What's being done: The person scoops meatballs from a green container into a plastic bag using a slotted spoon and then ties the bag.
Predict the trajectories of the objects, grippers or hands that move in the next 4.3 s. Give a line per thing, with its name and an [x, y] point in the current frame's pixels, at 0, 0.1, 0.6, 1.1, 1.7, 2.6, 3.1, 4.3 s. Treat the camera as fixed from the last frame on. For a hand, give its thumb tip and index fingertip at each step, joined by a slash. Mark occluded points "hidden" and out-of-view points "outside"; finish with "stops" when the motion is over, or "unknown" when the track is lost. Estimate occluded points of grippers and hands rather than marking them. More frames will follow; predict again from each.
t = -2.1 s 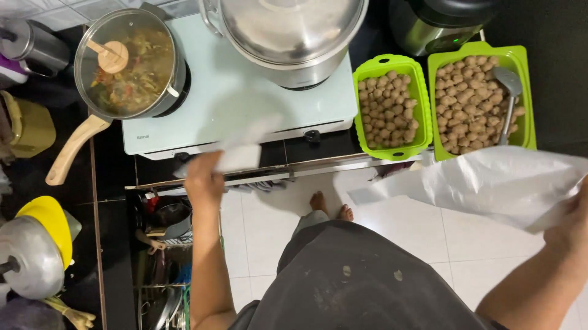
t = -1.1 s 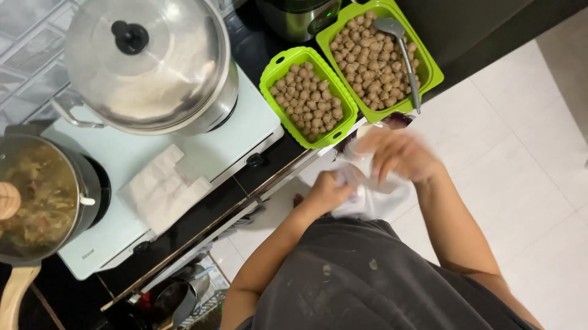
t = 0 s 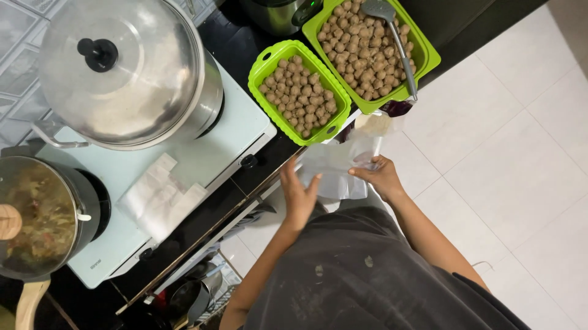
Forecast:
clear plastic bag: [338, 171] [342, 167] [378, 143] [375, 107] [380, 108] [380, 99] [395, 99] [357, 109]
left hand: [320, 176]/[295, 158] [338, 177]/[329, 170] [363, 144]/[362, 150] [339, 133]/[335, 138] [371, 124]/[353, 115] [346, 105]/[347, 108] [370, 113]/[369, 109] [328, 122]/[325, 115]
right hand: [349, 172]/[361, 166] [343, 175]/[357, 168] [372, 142]/[380, 139] [413, 86]/[424, 79] [387, 83]/[403, 78] [415, 75]/[404, 68] [395, 110]/[386, 113] [391, 74]/[407, 43]

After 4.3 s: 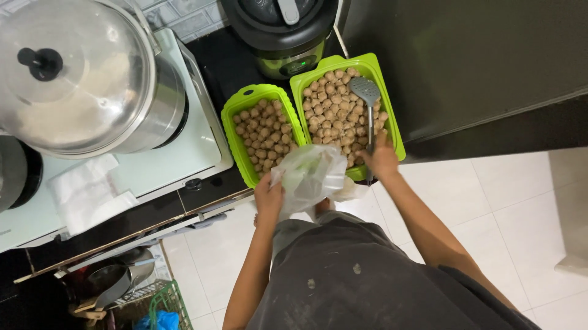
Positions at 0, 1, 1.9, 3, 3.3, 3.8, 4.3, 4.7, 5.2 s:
clear plastic bag: [309, 177] [306, 182] [310, 152] [296, 173] [302, 174] [320, 165] [320, 157] [322, 160] [327, 157]
gray slotted spoon: [370, 124] [388, 120] [354, 160] [384, 142] [384, 143] [390, 141] [377, 174] [376, 184] [377, 185]
left hand: [277, 180]/[279, 171] [302, 163]/[295, 142] [312, 143]/[303, 154] [285, 183]/[288, 169] [282, 171]/[285, 162] [288, 158]/[289, 152] [291, 147]/[291, 143] [288, 146]/[292, 144] [310, 150]/[308, 142]
right hand: [357, 152]/[382, 130] [388, 122]/[384, 127] [362, 170]/[354, 163] [376, 129]/[378, 131] [370, 130]/[369, 134] [378, 128]/[376, 131] [357, 164]/[354, 168] [352, 171]/[350, 176] [353, 172]/[353, 177]

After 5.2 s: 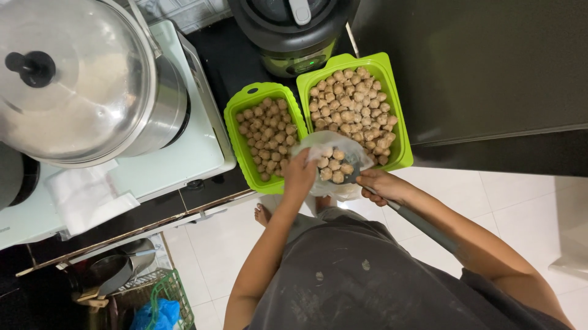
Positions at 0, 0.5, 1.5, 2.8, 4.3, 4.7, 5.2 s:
gray slotted spoon: [381, 196] [371, 186] [395, 124] [399, 137] [402, 139] [395, 140] [400, 148]
left hand: [314, 157]/[312, 148] [323, 172]/[328, 167] [293, 160]/[301, 157] [295, 157]/[299, 154] [296, 151]/[307, 157] [292, 150]/[303, 155] [294, 149]/[301, 149]
right hand: [357, 179]/[356, 183] [355, 169]/[359, 166] [396, 111]/[402, 99] [386, 123]/[384, 125] [397, 129]/[404, 116] [379, 127]/[378, 131] [388, 131]/[387, 134]

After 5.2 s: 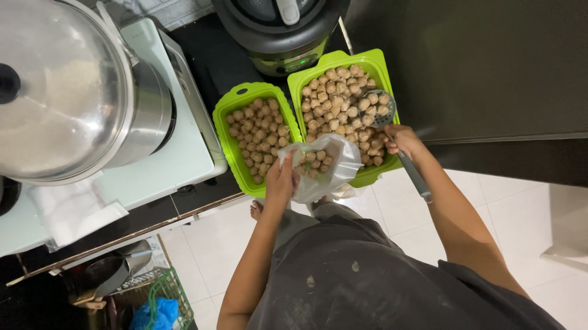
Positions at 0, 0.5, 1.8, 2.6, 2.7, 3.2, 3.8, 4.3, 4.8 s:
gray slotted spoon: [397, 145] [402, 151] [385, 109] [381, 130] [384, 132] [392, 153] [390, 143] [390, 123] [398, 135]
right hand: [384, 128]/[383, 131] [390, 131]/[386, 132] [385, 102]/[392, 85] [371, 116]/[369, 120] [372, 120]/[369, 124] [379, 136]/[374, 134] [381, 130]/[383, 119] [390, 112]/[394, 95] [391, 120]/[391, 123]

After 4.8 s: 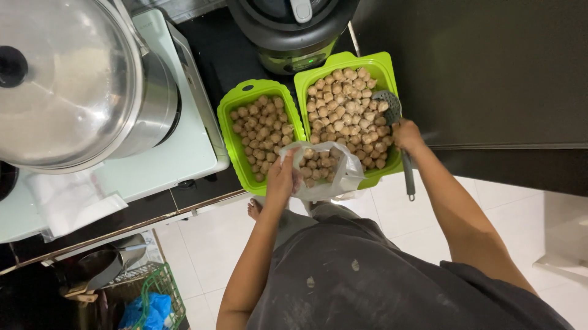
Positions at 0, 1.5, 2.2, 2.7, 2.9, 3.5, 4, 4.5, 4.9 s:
gray slotted spoon: [400, 139] [384, 134] [376, 176] [398, 138] [398, 120] [394, 140] [395, 138] [395, 142] [368, 184]
left hand: [288, 152]/[299, 151] [285, 146]/[296, 146] [289, 136]/[299, 138] [286, 141]/[292, 143] [286, 145]/[294, 147] [283, 147]/[296, 146] [282, 148]/[295, 146] [285, 147]/[294, 146] [289, 137]/[288, 144]
right hand: [393, 124]/[393, 126] [370, 120]/[369, 121] [364, 158]/[357, 153] [390, 121]/[395, 110] [392, 121]/[407, 95] [381, 123]/[378, 128] [384, 125]/[385, 127] [385, 128]/[384, 130] [346, 169]/[345, 164]

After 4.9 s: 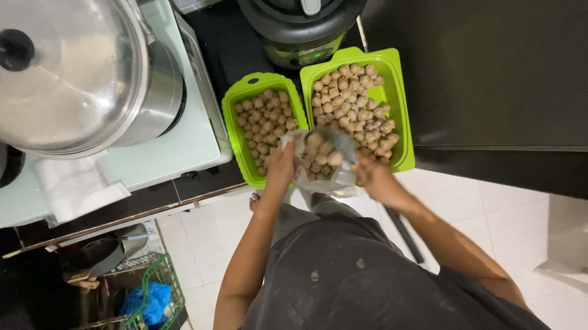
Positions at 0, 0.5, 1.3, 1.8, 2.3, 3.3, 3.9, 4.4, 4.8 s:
gray slotted spoon: [369, 183] [402, 121] [398, 131] [399, 136] [401, 142] [402, 135] [399, 143] [405, 149] [404, 149]
left hand: [292, 134]/[291, 141] [287, 140]/[299, 141] [287, 140]/[299, 140] stops
right hand: [349, 168]/[347, 163] [399, 109]/[408, 94] [389, 117]/[395, 114] [388, 122]/[387, 127] [393, 125]/[390, 125] [398, 131]/[405, 113] [384, 128]/[384, 132] [394, 135]/[395, 136] [393, 135]/[392, 137]

